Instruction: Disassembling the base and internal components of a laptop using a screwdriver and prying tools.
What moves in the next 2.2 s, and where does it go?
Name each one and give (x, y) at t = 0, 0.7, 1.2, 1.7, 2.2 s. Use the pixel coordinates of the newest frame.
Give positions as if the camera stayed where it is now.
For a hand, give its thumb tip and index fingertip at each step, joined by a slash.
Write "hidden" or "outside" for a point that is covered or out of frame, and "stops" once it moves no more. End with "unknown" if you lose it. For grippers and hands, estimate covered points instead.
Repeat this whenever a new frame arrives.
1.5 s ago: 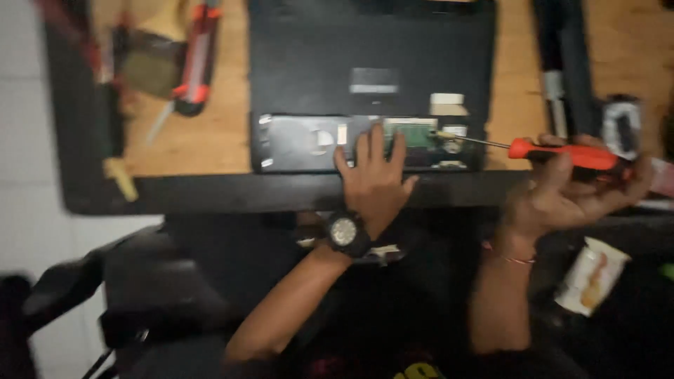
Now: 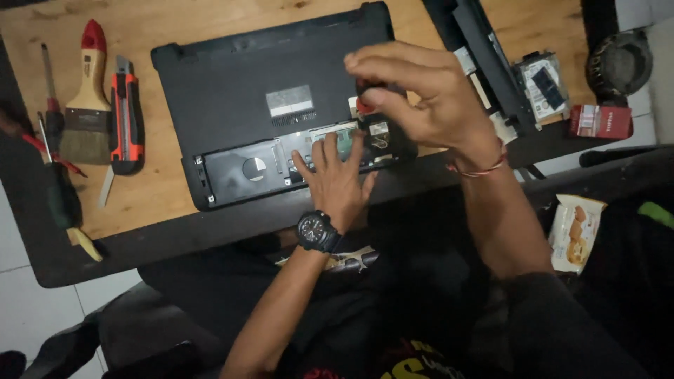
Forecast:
orange and black screwdriver: (365, 103) (390, 76) (383, 85) (376, 82) (388, 78)
left hand: (373, 173)/(358, 132) (371, 106)/(374, 102) (365, 114)/(366, 118) (357, 109)/(364, 113) (357, 118)/(378, 105)
right hand: (366, 96)/(355, 67) (366, 77)/(377, 30) (356, 88)/(384, 37) (358, 92)/(391, 44) (368, 86)/(409, 40)

